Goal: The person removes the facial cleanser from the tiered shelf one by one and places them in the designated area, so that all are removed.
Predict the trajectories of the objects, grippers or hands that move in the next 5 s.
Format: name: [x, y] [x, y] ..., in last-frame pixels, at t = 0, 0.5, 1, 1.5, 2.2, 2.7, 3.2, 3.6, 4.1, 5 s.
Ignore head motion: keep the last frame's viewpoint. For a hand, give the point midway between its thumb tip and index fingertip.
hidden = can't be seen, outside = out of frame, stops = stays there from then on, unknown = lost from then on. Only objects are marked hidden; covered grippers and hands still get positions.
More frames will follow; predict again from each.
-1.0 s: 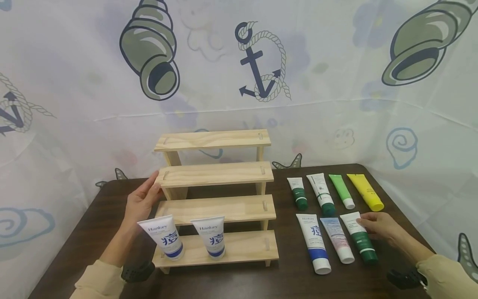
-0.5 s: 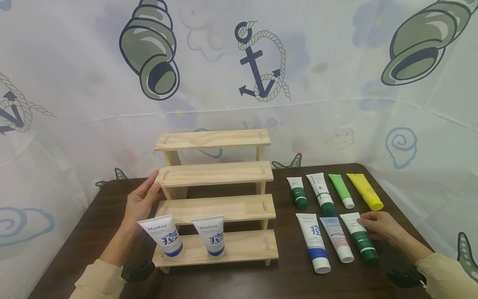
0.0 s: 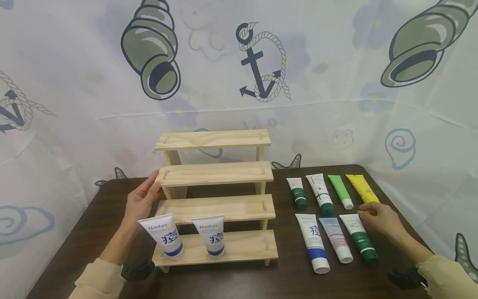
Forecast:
white and blue Hankey cleanser tube: [212, 236] [212, 236] [212, 236] [212, 236] [212, 236] [212, 236] [212, 235] [216, 236] [248, 230] [349, 218]
right hand: [352, 211] [318, 195] [270, 199] [234, 210] [214, 220] [210, 222] [210, 224] [215, 223] [246, 214] [346, 198]

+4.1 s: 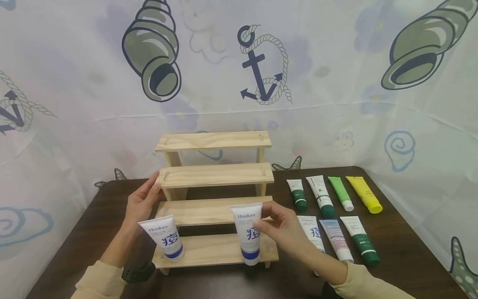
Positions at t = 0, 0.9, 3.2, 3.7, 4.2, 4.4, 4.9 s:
white and blue Hankey cleanser tube: [249, 233] [348, 226] hidden hidden [382, 250] stops
right hand: [248, 217] [347, 201] unknown

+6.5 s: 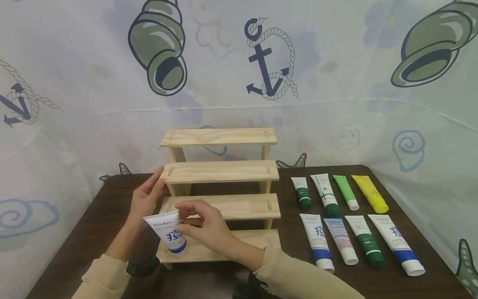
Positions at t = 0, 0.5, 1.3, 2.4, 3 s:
white and blue Hankey cleanser tube: [170, 233] [166, 236] [182, 235] [307, 220] [376, 222]
right hand: [171, 217] [163, 222] [179, 221] [303, 196] [371, 197]

